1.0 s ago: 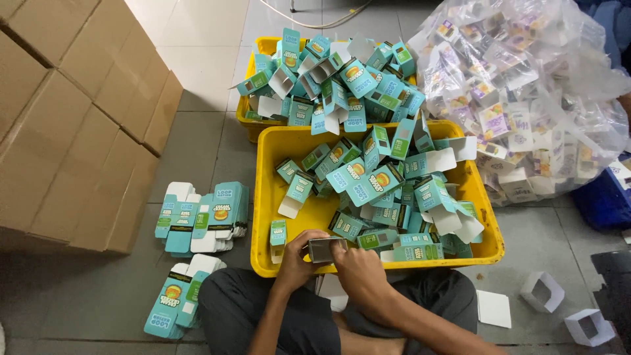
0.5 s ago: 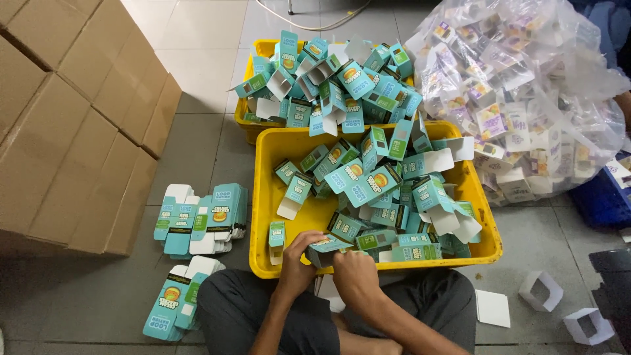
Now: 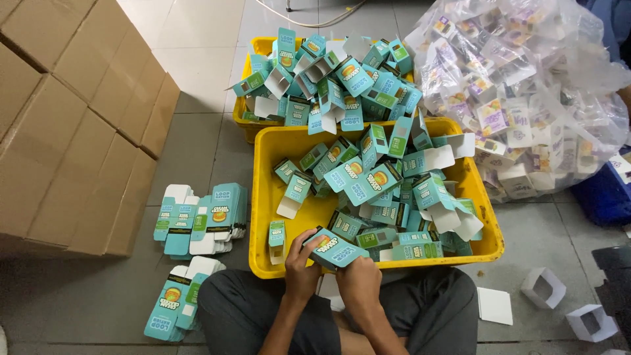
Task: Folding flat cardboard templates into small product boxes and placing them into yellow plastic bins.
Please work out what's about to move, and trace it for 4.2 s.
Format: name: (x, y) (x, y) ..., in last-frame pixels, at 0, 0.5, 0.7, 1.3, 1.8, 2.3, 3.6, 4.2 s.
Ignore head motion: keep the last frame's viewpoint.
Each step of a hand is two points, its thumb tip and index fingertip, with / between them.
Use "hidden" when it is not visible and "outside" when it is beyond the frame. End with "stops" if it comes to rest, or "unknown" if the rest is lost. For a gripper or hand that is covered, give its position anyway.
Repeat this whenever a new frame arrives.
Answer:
teal cardboard product box: (335, 250) (335, 252) (332, 252) (326, 248) (332, 252) (331, 253) (328, 253) (319, 244)
right hand: (345, 268)/(350, 266) (342, 266)/(342, 265) (339, 266)/(343, 268) (333, 259)/(331, 263) (332, 261)/(320, 261) (333, 271)/(321, 267) (326, 261)/(320, 255) (313, 275)/(347, 239)

